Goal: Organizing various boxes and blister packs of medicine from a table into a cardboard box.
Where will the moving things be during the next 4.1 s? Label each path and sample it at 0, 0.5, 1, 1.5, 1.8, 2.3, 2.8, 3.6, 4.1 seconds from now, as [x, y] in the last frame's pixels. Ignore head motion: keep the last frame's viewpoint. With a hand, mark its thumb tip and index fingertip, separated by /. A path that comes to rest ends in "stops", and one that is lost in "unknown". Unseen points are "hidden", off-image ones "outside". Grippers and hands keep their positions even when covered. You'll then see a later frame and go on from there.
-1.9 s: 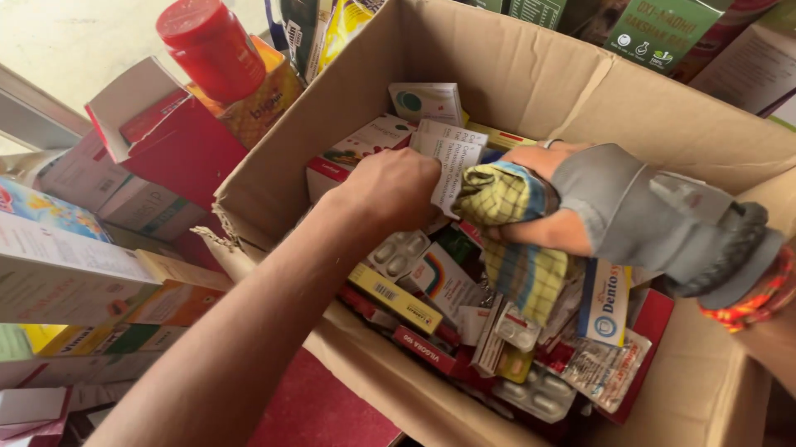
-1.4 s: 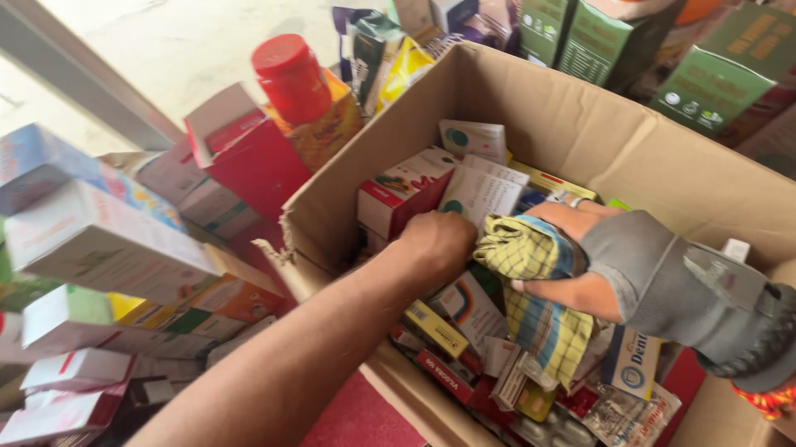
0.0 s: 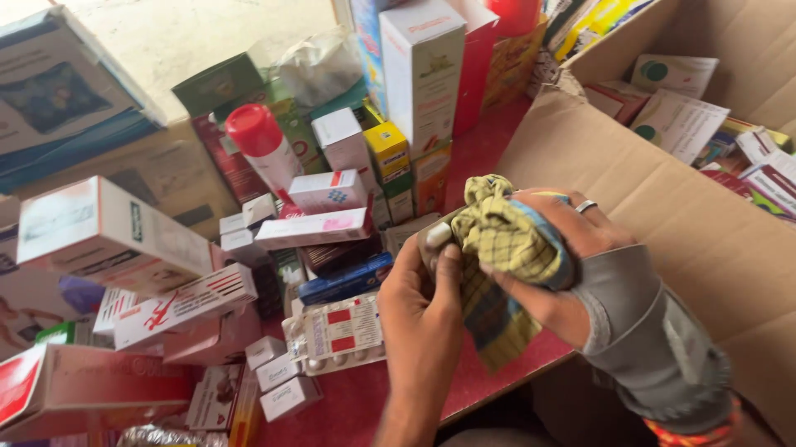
yellow checked cloth: [504, 258] [445, 247] [451, 247] [448, 232] [444, 240] [438, 248] [488, 248] [568, 226] outside
silver blister pack of white tablets: [439, 236] [400, 259] [388, 255] [344, 263] [254, 287] [234, 365] [337, 323] [352, 318] [352, 318]
left hand: [454, 248]/[460, 231] [410, 267]/[412, 245] [378, 280]/[380, 246] [348, 288]/[323, 252] [233, 303]/[234, 290] [194, 377]/[193, 362] [323, 318]/[286, 310] [536, 279]/[510, 192] [750, 113]/[736, 46]
right hand: [497, 276]/[510, 203] [447, 292]/[436, 218] [448, 262]/[459, 190] [444, 252]/[450, 186] [442, 254]/[449, 194] [433, 253]/[422, 211] [484, 255]/[480, 207] [575, 336]/[553, 239] outside

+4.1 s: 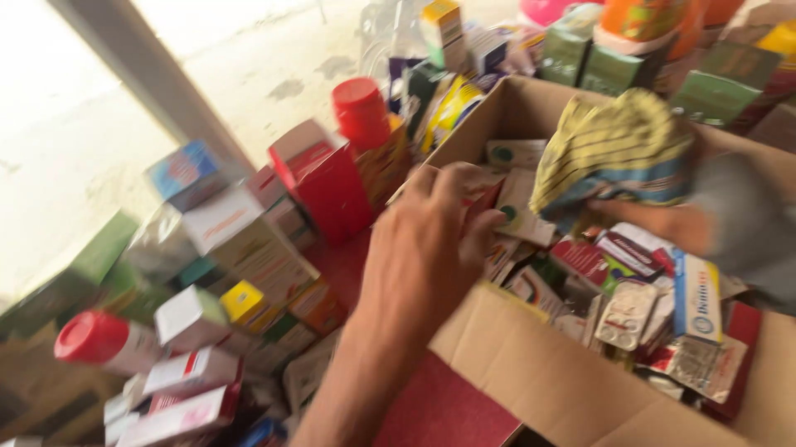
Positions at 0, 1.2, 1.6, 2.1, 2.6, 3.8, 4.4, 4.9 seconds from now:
yellow checked cloth: [612, 155] [547, 211] [544, 204] [563, 184] [294, 371] outside outside [326, 377]
red and white Platigen box: [483, 196] [455, 181] [474, 184] [434, 123] [290, 243] outside [178, 436] outside
left hand: [501, 226]/[473, 170] [466, 246]/[463, 181] [482, 222]/[451, 159] [382, 168]/[389, 165] [289, 387]/[294, 315] outside outside outside/[214, 435]
right hand: [599, 214]/[589, 148] [547, 251]/[555, 173] [540, 242]/[556, 184] [560, 228]/[550, 175] outside/[277, 288] outside/[211, 441] outside [310, 398]/[306, 376]

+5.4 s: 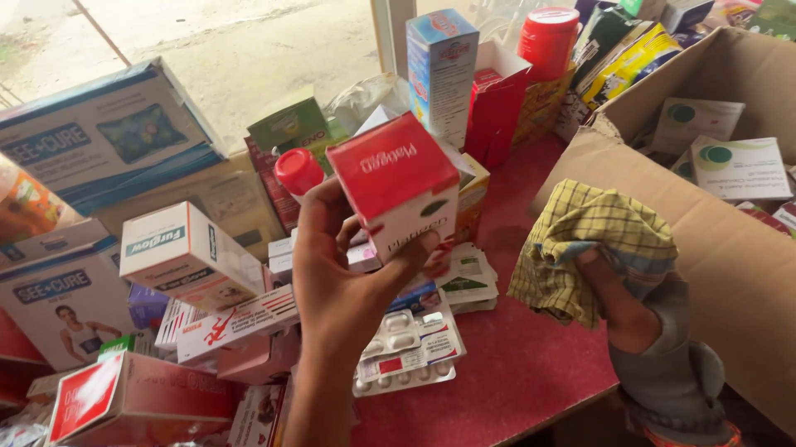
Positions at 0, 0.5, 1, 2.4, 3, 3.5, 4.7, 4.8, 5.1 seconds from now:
yellow checked cloth: [595, 248] [557, 257] [404, 354] outside outside outside outside outside outside
red and white Platigen box: [400, 192] [272, 276] outside outside outside outside outside outside outside
left hand: [427, 248]/[373, 188] [348, 279]/[245, 209] outside/[120, 404] outside outside outside outside outside outside
right hand: [587, 257]/[592, 232] [555, 267]/[552, 240] [403, 378]/[390, 290] outside outside outside outside outside outside

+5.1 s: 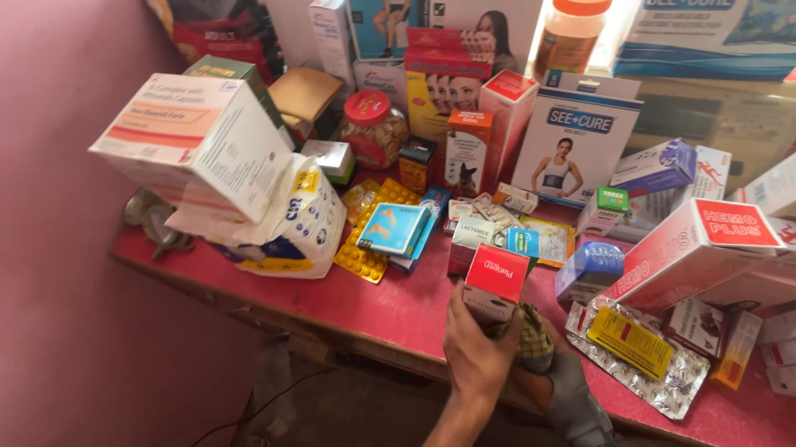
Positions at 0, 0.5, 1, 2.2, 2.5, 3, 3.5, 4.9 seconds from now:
yellow checked cloth: [532, 338] [492, 322] [491, 318] [773, 416] outside outside outside outside
red and white Platigen box: [495, 283] [406, 290] [387, 279] [366, 301] stops
left hand: [531, 318]/[458, 278] [441, 307]/[404, 301] [419, 301]/[362, 289] outside/[694, 394] outside outside outside outside
right hand: [506, 366]/[518, 310] [499, 347]/[508, 291] [485, 335]/[497, 288] outside/[795, 391] outside outside unknown

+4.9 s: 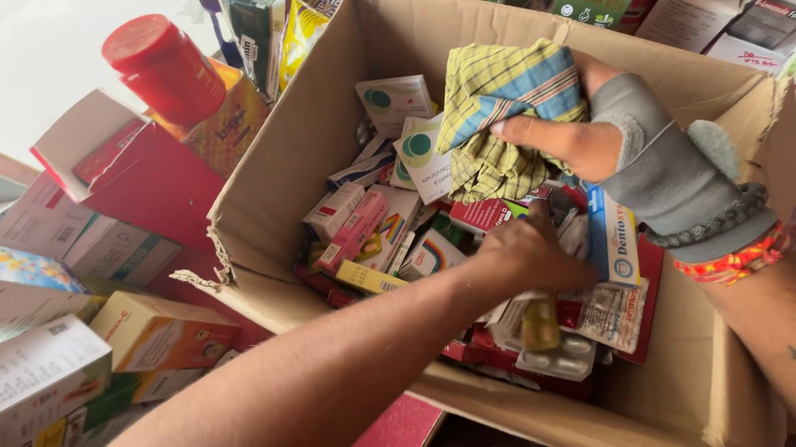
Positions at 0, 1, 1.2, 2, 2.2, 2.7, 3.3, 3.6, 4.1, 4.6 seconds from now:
yellow checked cloth: [512, 114] [423, 244] [409, 264] outside outside outside outside outside outside outside
left hand: [586, 287]/[524, 207] outside/[258, 446] outside outside outside outside outside outside outside outside

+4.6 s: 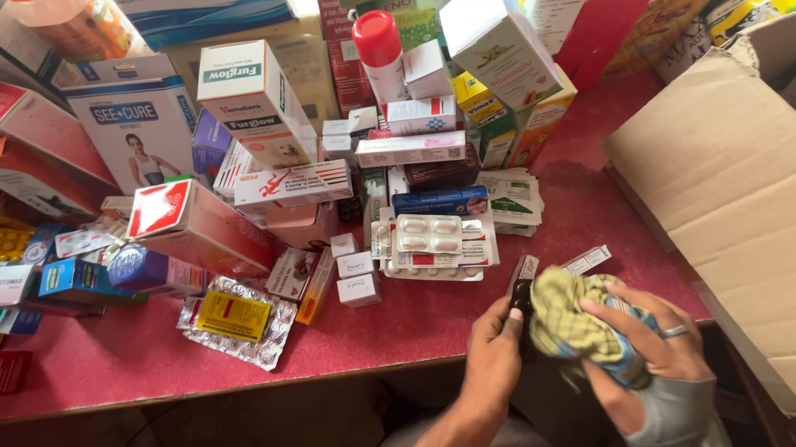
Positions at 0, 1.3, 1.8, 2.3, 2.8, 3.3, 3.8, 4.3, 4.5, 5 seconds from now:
yellow checked cloth: [585, 323] [559, 290] [408, 313] [319, 333] [294, 315] [494, 299] [620, 299] [608, 270] [615, 262] [643, 248]
dark brown blister pack: [521, 304] [495, 328] [233, 373] [193, 331] stops
slim white box with red print: [525, 269] [525, 269] [525, 269] [525, 269] [525, 269] [521, 275] [516, 281] [543, 288] [546, 272] [545, 278]
left hand: [520, 310]/[538, 297] [509, 333]/[509, 351] [225, 390]/[230, 366] [237, 346]/[171, 348] [218, 337]/[163, 328] [450, 350]/[445, 334] [509, 309]/[502, 296] [556, 309]/[556, 268] [552, 299]/[553, 262] [520, 296]/[544, 267]
right hand: [588, 363]/[582, 307] [547, 308]/[556, 264] [407, 323]/[396, 289] [334, 349]/[329, 306] [311, 334]/[306, 288] [489, 332]/[510, 279] [621, 323]/[644, 301] [594, 311]/[629, 254] [612, 290]/[654, 245] [629, 276]/[668, 243]

